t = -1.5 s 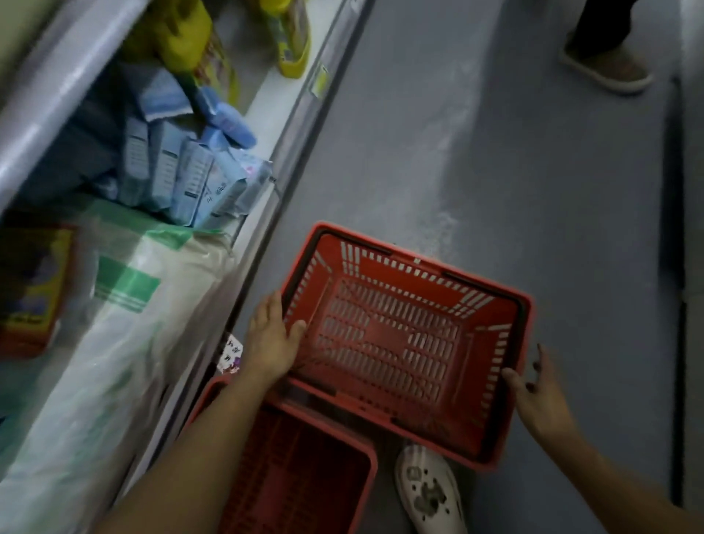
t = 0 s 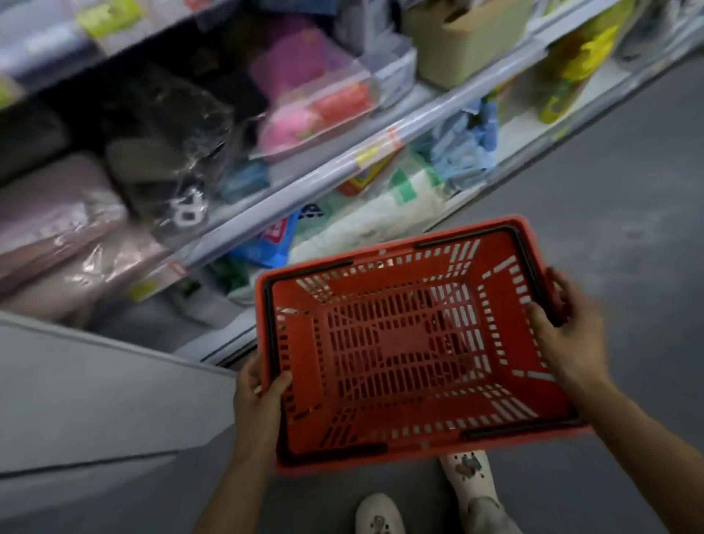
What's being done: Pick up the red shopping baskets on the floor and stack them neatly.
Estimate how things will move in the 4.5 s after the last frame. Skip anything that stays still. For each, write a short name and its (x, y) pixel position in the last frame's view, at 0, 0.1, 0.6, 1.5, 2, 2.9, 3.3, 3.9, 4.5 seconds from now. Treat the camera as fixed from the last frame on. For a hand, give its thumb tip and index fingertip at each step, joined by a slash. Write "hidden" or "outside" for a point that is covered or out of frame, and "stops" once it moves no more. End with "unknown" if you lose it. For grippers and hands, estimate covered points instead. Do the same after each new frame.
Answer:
red shopping basket: (409, 341) (392, 345) (368, 359) (365, 358) (361, 385) hidden hidden hidden hidden
red shopping basket: (391, 358) (391, 358) (391, 358) (376, 361) (375, 379) outside outside hidden hidden
left hand: (289, 374)/(269, 354) (276, 393)/(258, 375) (298, 415)/(275, 404) (299, 423)/(276, 409) outside/(207, 509) unknown
right hand: (530, 303)/(548, 272) (491, 292)/(501, 261) (449, 325)/(452, 293) (453, 339)/(446, 309) (515, 336)/(496, 289) unknown

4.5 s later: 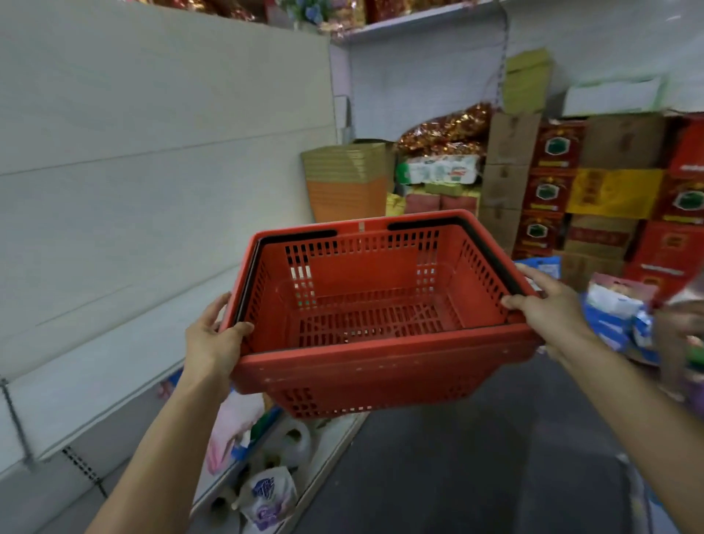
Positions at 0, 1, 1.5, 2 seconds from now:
red shopping basket: (376, 306) (309, 195) (323, 181) (317, 180)
red shopping basket: (380, 372) (322, 234) (336, 210) (330, 209)
left hand: (249, 323)/(231, 287) (238, 194)/(215, 197) (298, 203)/(279, 190) (294, 193)/(267, 185)
right hand: (498, 294)/(508, 257) (360, 162)/(359, 169) (349, 181)/(345, 175) (342, 178)/(337, 166)

